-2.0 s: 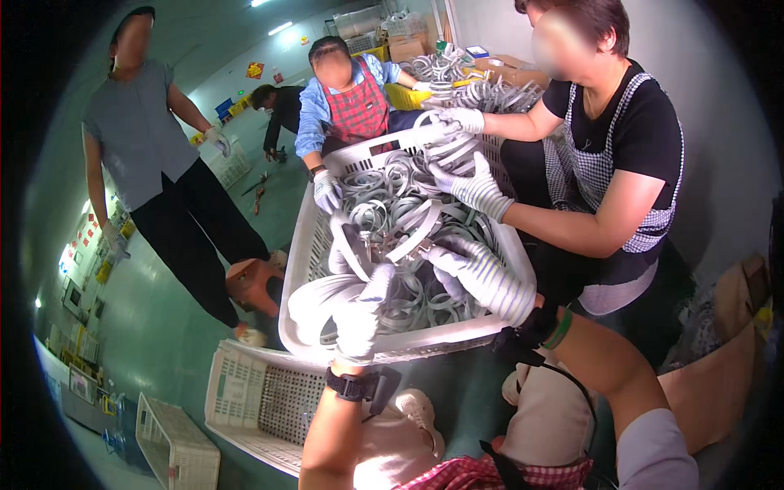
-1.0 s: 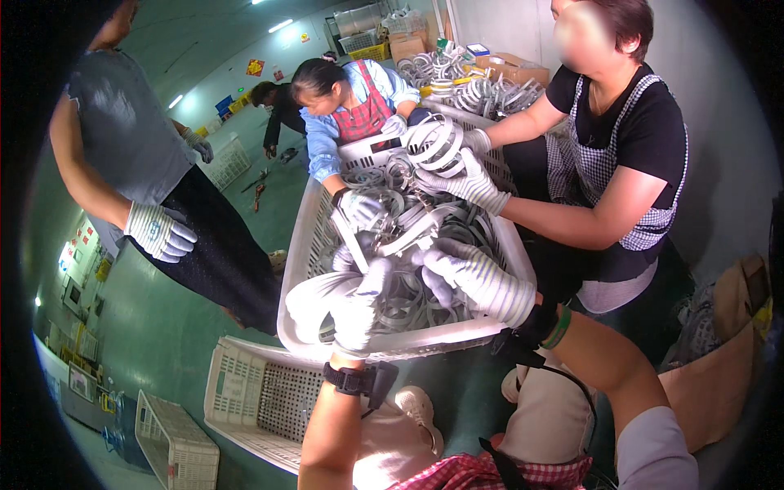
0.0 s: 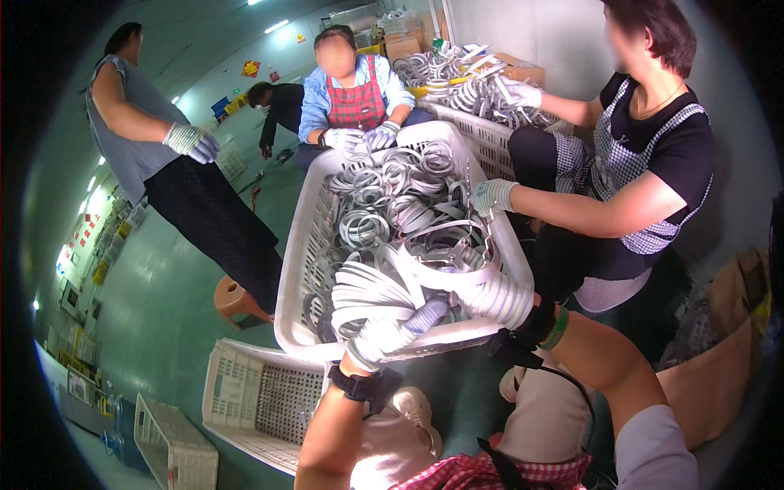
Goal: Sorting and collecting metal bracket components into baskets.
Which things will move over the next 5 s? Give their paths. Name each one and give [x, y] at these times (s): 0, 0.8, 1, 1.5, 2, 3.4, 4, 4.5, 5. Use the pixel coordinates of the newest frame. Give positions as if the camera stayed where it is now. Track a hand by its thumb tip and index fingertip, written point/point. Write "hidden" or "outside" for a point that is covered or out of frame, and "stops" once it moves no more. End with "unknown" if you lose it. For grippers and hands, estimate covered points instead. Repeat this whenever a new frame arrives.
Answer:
stack of silver metal rings: [368, 292] [342, 297] [338, 308] [321, 308] [279, 311] [306, 309] [320, 315] [312, 319] [330, 333]
wire bracket holding metal rings: [447, 260] [429, 257] [432, 261] [457, 226] [448, 259] [434, 221] [419, 233] [422, 233] [429, 248]
left hand: [439, 314]/[435, 285] [410, 305]/[412, 286] [407, 302]/[410, 287] [390, 296]/[391, 280] [310, 259]/[329, 260] [364, 283]/[369, 298] [389, 278]/[387, 289] [366, 272]/[361, 249] [405, 294]/[385, 271]
right hand: [419, 274]/[401, 255] [414, 263]/[392, 265] [410, 256]/[394, 257] [437, 236]/[429, 230] [447, 281]/[431, 257] [457, 251]/[453, 244] [444, 254]/[436, 255] [461, 261]/[435, 286] [462, 267]/[448, 281]

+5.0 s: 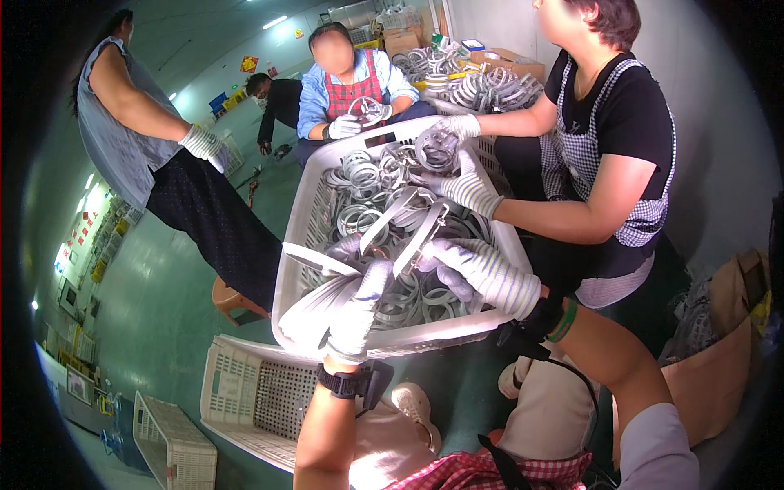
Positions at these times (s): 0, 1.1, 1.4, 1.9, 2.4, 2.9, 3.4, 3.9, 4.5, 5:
stack of silver metal rings: [316, 309] [310, 303] [358, 293] [339, 299] [289, 290] [289, 293] [295, 296] [298, 308] [300, 294] [335, 285]
wire bracket holding metal rings: [409, 230] [428, 207] [449, 222] [472, 194] [405, 237] [398, 229] [398, 224] [396, 225] [394, 222] [394, 230]
left hand: [386, 273]/[368, 252] [381, 265]/[381, 252] [432, 302]/[430, 279] [409, 282]/[411, 272] [328, 238]/[342, 233] [347, 251]/[349, 243] [349, 267]/[346, 257] [338, 246]/[338, 236] [375, 286]/[363, 275] [381, 291]/[362, 280]
right hand: [440, 248]/[427, 262] [432, 248]/[420, 256] [438, 239]/[415, 232] [452, 210]/[441, 199] [434, 259]/[427, 241] [436, 251]/[429, 232] [439, 244]/[434, 237] [440, 244]/[438, 247] [439, 238]/[433, 244] [440, 245]/[430, 268]

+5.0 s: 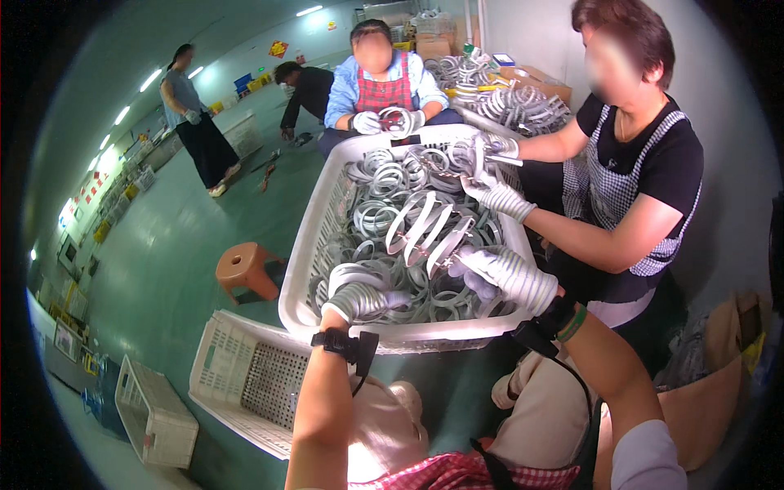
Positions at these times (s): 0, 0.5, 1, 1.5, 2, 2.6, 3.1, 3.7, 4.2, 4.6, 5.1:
stack of silver metal rings: [355, 279] [387, 281] [407, 283] hidden hidden hidden hidden hidden hidden hidden hidden
wire bracket holding metal rings: [428, 233] [438, 227] [410, 242] [375, 231] [290, 239] [280, 395] [245, 404] stops
nearly empty white plastic crate: [257, 380] [257, 380] [257, 380] [257, 380] [257, 380] [257, 380] [264, 383] [224, 360] stops
left hand: [401, 290]/[382, 278] [420, 286]/[408, 284] [436, 297]/[426, 287] [379, 272]/[370, 264] [343, 282]/[340, 264] [304, 402]/[302, 396] [294, 450]/[307, 455] [212, 427]/[219, 421] unknown
right hand: [470, 253]/[457, 274] [483, 246]/[471, 263] [434, 267]/[426, 273] [381, 259]/[376, 251] [367, 240]/[359, 234] [401, 318]/[392, 306] [398, 324]/[390, 310] [416, 321]/[401, 297] [424, 305]/[427, 296] [455, 268]/[448, 251] [431, 293]/[440, 265]

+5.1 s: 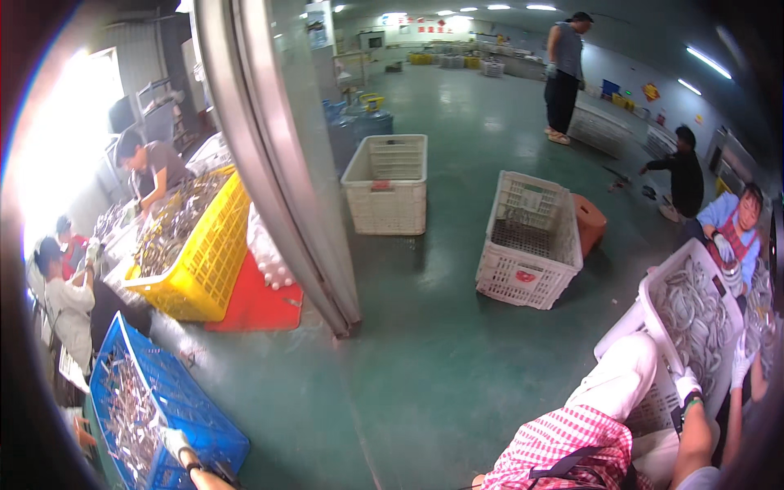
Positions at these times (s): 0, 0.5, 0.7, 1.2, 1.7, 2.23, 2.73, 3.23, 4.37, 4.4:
blue crate of metal brackets: [159, 414] [220, 420] [350, 426] [674, 393] [720, 359] [596, 443] hidden hidden outside outside
left hand: [172, 406]/[154, 393] [217, 399]/[203, 391] [252, 393]/[241, 386] [380, 418]/[365, 408] [437, 462]/[423, 440] outside [588, 334]/[579, 331] [630, 300]/[617, 292] outside outside
right hand: [676, 375]/[687, 370] [679, 378]/[683, 370] [672, 384]/[676, 380] [668, 377]/[669, 371] [723, 340]/[713, 333] [649, 407]/[636, 405] [661, 459]/[658, 455] [660, 435]/[659, 434] [613, 470]/[587, 456] [589, 484]/[558, 466]

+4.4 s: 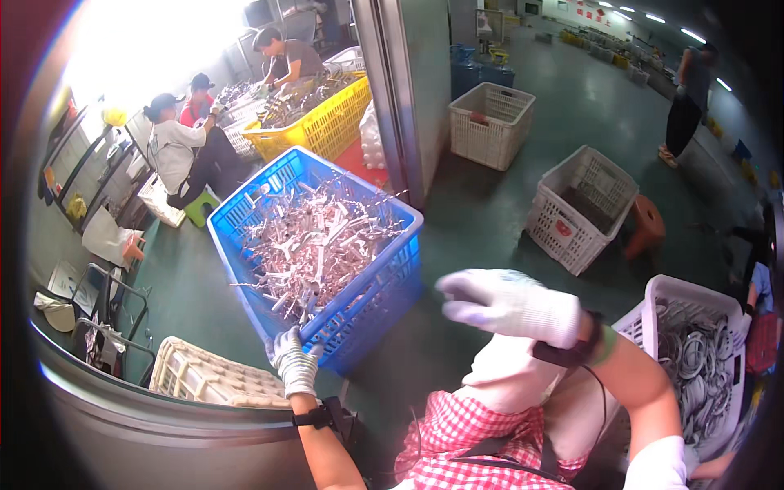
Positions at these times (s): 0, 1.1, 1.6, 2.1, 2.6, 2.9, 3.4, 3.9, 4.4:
blue crate of metal brackets: [321, 260] [366, 251] [415, 241] [475, 242] [497, 239] [506, 251] [516, 279] [519, 305] [505, 276]
left hand: [315, 347]/[298, 333] [436, 354]/[430, 311] [414, 333]/[406, 321] [510, 314]/[513, 302] [407, 293]/[413, 266] [381, 287]/[394, 266] [355, 311]/[354, 294] [360, 380]/[357, 368] [365, 395]/[364, 386]
right hand: [454, 310]/[450, 291] [451, 252]/[440, 249] [476, 243]/[478, 244] [555, 253]/[551, 255] [584, 272]/[582, 268] [585, 273]/[581, 264] [581, 274]/[576, 269] [593, 286]/[590, 270] [645, 283]/[642, 271]

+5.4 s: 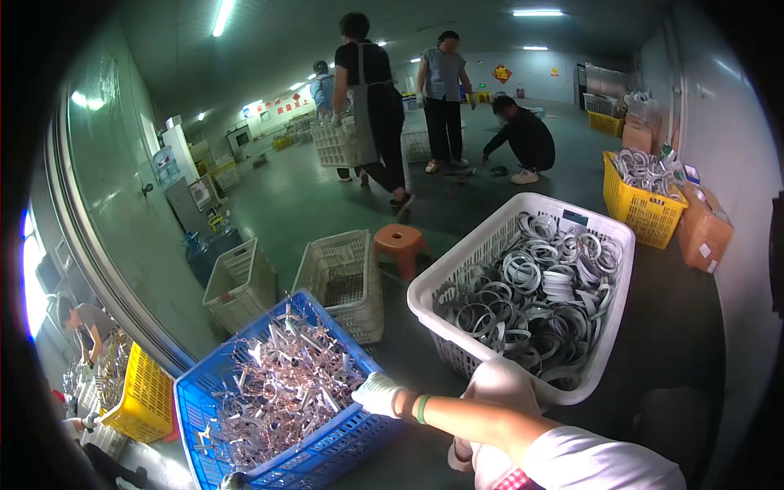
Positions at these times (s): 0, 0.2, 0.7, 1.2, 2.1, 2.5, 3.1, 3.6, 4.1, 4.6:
blue crate of metal brackets: [282, 398] [288, 407] [310, 415] [319, 407] stops
tangled bunch of metal brackets: hidden hidden hidden hidden [326, 373] [306, 373] [232, 343] [275, 305] [496, 270] hidden
left hand: [244, 478]/[238, 468] [250, 488]/[245, 480] outside [229, 367]/[246, 363] [320, 399]/[322, 398] [300, 405]/[293, 396] [217, 399]/[204, 383] [259, 359]/[236, 334] [459, 348]/[446, 303] [305, 408]/[297, 402]
right hand: [365, 403]/[366, 400] [381, 420]/[382, 417] [423, 445]/[425, 438] [347, 328]/[342, 336] [340, 378]/[348, 379] [316, 392]/[311, 377] [238, 364]/[235, 343] [285, 321]/[286, 291] [516, 267]/[511, 258] [497, 275]/[488, 258]

